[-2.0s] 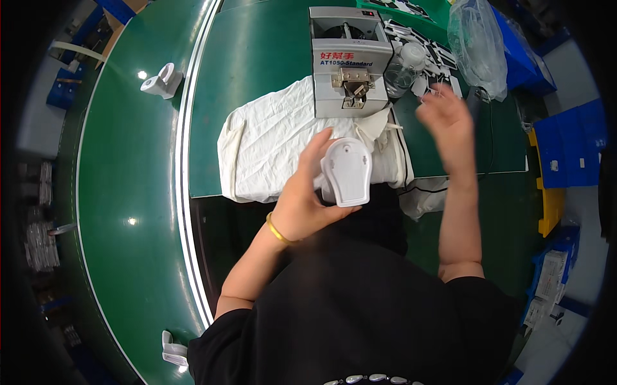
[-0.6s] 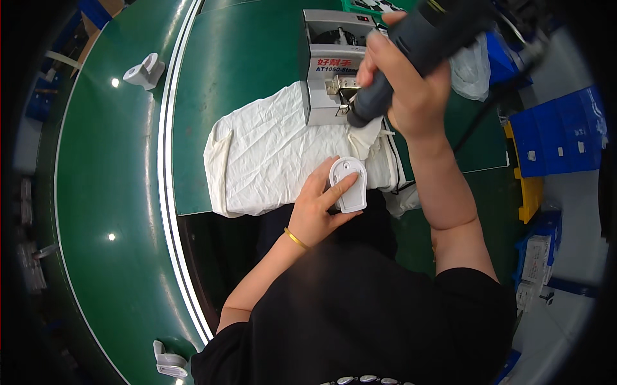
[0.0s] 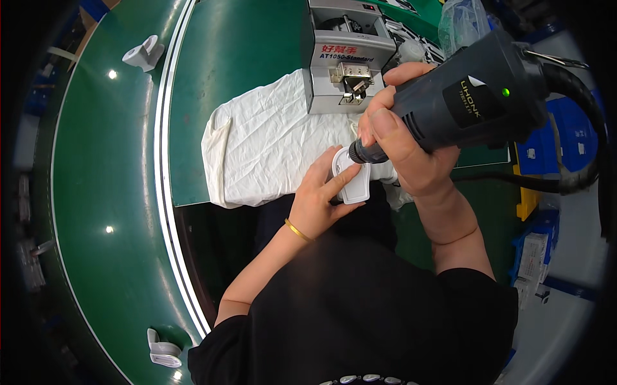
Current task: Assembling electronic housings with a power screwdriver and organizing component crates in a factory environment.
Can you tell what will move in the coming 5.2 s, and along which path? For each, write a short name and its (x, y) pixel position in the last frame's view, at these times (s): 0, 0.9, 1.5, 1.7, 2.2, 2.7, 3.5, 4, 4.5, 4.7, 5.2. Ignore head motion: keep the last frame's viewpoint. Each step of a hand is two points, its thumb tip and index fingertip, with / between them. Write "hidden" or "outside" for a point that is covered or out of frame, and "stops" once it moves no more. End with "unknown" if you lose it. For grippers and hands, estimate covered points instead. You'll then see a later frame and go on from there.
dark electric screwdriver: (448, 106) (480, 90) (457, 118) (459, 119) (470, 126) stops
white plastic housing: (351, 176) (348, 169) (122, 125) (113, 145) (117, 122) stops
white plastic housing: (163, 350) (163, 350) (163, 350) (163, 350) (163, 350) (152, 316) (280, 143) (331, 151) (331, 161) (336, 163) (341, 165)
white battery cover: hidden hidden hidden hidden hidden hidden (353, 137) (367, 129) (362, 164) (352, 173) (347, 182)
left hand: (354, 202)/(361, 166) (346, 199)/(370, 184) (149, 138)/(132, 141) (133, 149)/(122, 155) (121, 288)/(102, 286) (146, 292)/(134, 287) (265, 147)/(271, 129) (357, 192)/(321, 124) (344, 195)/(321, 129) (347, 200)/(330, 131) (350, 188)/(334, 133)
right hand: (375, 119)/(388, 74) (454, 66)/(452, 54) (447, 104)/(449, 104) (447, 103)/(450, 102) (431, 96)/(439, 96) (417, 100)/(425, 93) (367, 140)/(360, 90) (377, 122)/(370, 99) (367, 164)/(370, 130) (357, 173)/(354, 142) (358, 169)/(356, 113)

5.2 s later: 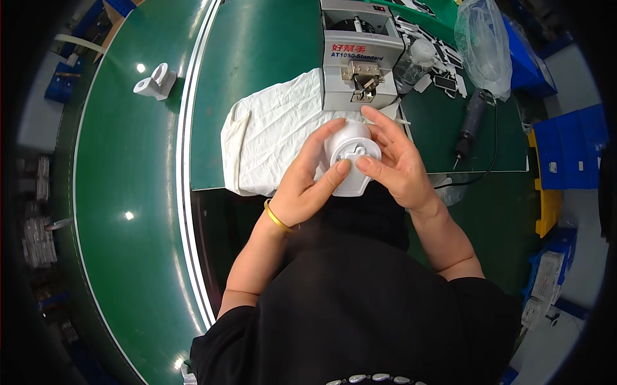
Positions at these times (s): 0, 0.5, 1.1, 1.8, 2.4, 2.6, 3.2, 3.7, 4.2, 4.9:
dark electric screwdriver: (471, 123) (471, 123) (470, 123) (402, 5) (419, 16) (436, 43) (421, 47) (411, 55) (479, 74) (472, 113)
white plastic housing: (352, 160) (364, 161) (358, 155) (356, 160) (358, 154) (358, 149) (356, 145) (352, 147) (371, 152) (278, 122)
white battery cover: (352, 173) (363, 170) (358, 165) (362, 175) (366, 174) (365, 174) (366, 173) (364, 174) hidden hidden
left hand: (353, 179)/(342, 126) (368, 195)/(350, 127) (366, 197)/(333, 121) (363, 199)/(373, 163) (368, 197)/(375, 158) (368, 196)/(375, 156) (368, 193)/(375, 155) (367, 193)/(373, 157) (357, 192)/(368, 163) (254, 149)/(247, 126)
right hand: (361, 161)/(365, 109) (371, 151)/(375, 109) (466, 112)/(479, 108) (379, 18)/outside (389, 28)/(394, 5) (397, 68)/(406, 31) (383, 84)/(394, 49) (371, 94)/(381, 58) (456, 65)/(463, 60) (466, 101)/(468, 102)

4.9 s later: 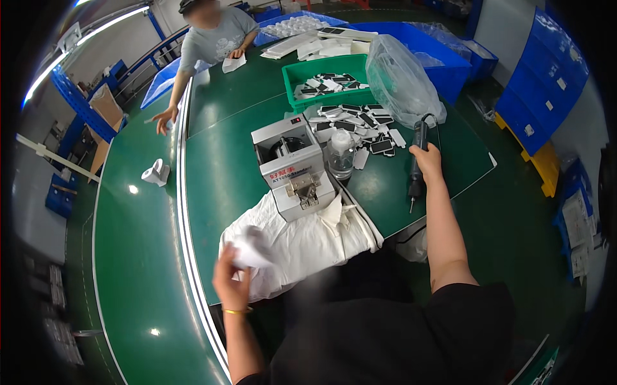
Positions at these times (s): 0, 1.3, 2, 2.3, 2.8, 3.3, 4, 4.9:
white plastic housing: (251, 250) (157, 220) stops
white battery cover: (361, 159) (361, 159) (361, 160) (361, 177) stops
white battery cover: hidden hidden hidden hidden (374, 157) (374, 164) (374, 174) hidden
left hand: (245, 266)/(234, 251) (318, 237)/(318, 232) (348, 224)/(348, 214) (363, 215)/(361, 194) (378, 211)/(363, 188) (384, 210)/(366, 187) (354, 223)/(351, 211) (190, 377)/(172, 365)
right hand: (411, 148)/(414, 147) (348, 185)/(350, 183) (370, 157)/(361, 150) (374, 179)/(361, 175) (378, 163)/(371, 160) (377, 170)/(371, 165) (375, 177)/(375, 171) (366, 175)/(369, 166)

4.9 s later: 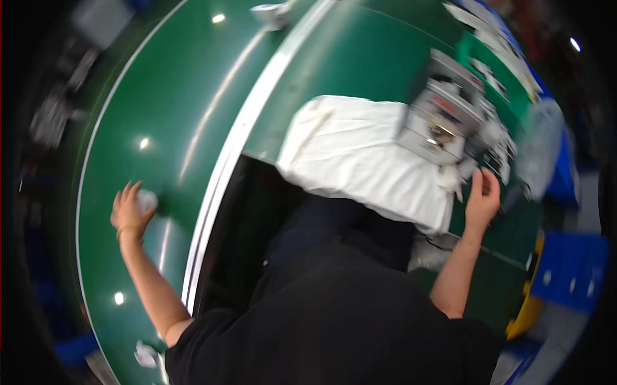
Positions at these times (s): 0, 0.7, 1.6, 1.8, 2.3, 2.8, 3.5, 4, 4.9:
dark electric screwdriver: (509, 200) (509, 200) (509, 200) (509, 200) (509, 200) (509, 200) (509, 200) (509, 200) (510, 104)
white plastic housing: (146, 201) (170, 199) (293, 154) (399, 180) (409, 197) (409, 200) (407, 204) stops
white battery cover: (468, 167) (463, 167) (470, 170) (459, 181) (412, 205) (402, 211) (403, 210) (401, 213) (404, 215)
left hand: (147, 212)/(138, 188) (172, 221)/(163, 174) (298, 195)/(285, 118) (389, 216)/(405, 144) (396, 230)/(421, 166) (407, 215)/(419, 162) (400, 235)/(416, 168) (395, 230)/(420, 199) (396, 233)/(421, 207)
right hand: (475, 171)/(480, 168) (464, 160)/(475, 161) (481, 175)/(492, 154) (476, 182)/(487, 160) (422, 200)/(429, 184) (419, 198)/(435, 160) (462, 185)/(472, 165) (506, 197)/(506, 193) (479, 101)/(502, 75)

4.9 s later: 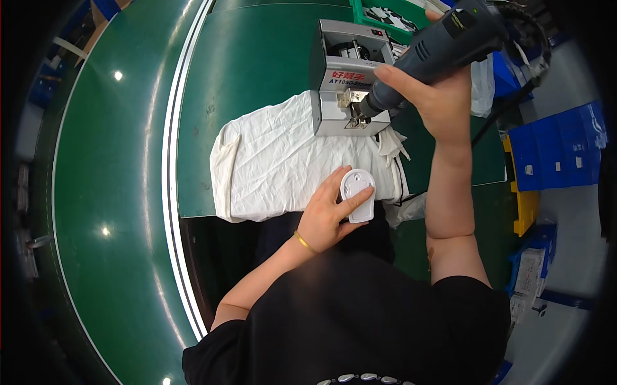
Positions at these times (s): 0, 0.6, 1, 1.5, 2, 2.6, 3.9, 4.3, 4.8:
dark electric screwdriver: (432, 56) (452, 121) (452, 158) (441, 151) (447, 139) (445, 139) (437, 139) stops
white plastic housing: (358, 195) (355, 195) (354, 196) (352, 195) (354, 198) (360, 193) (126, 115) stops
white plastic housing: hidden hidden hidden outside outside outside outside outside (172, 368)
left hand: (360, 222)/(372, 191) (360, 222)/(373, 194) (361, 221)/(374, 193) (363, 220)/(373, 192) (361, 219)/(372, 191) (303, 200)/(322, 181) (141, 225)/(123, 223) (137, 272)/(121, 272) (135, 318)/(132, 321)
right hand: (393, 64)/(412, 23) (414, 112)/(426, 72) (399, 157)/(423, 115) (393, 150)/(413, 120) (409, 137)/(421, 103) (455, 117)/(447, 118) (450, 118)/(443, 115) (447, 116)/(440, 113) (446, 121)/(440, 119)

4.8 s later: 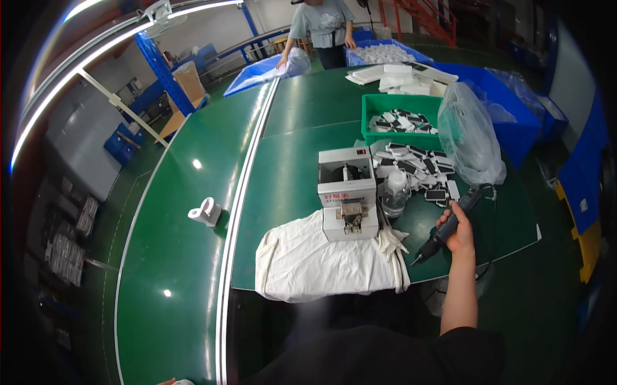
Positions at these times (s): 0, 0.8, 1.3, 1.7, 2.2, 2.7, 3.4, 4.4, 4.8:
white plastic housing: (204, 213) (204, 213) (204, 213) (204, 213) (207, 191) (209, 186) (283, 169) (327, 99) hidden
white plastic housing: (183, 382) (213, 275) (317, 256) (328, 249) (327, 252) (322, 247) (322, 243) (328, 268) (347, 273)
left hand: (172, 349)/(169, 351) (202, 265)/(200, 255) (296, 243)/(324, 241) (309, 244)/(337, 248) (226, 197)/(205, 201) (216, 193)/(208, 195) (286, 183)/(277, 180) (331, 303)/(313, 241) (354, 304)/(324, 243)
right hand: (454, 202)/(451, 202) (447, 201)/(464, 199) (416, 229)/(424, 213) (333, 268)/(337, 239) (336, 265)/(333, 240) (330, 273)/(331, 247) (327, 272)/(327, 248) (366, 249)/(368, 237) (440, 196)/(439, 186)

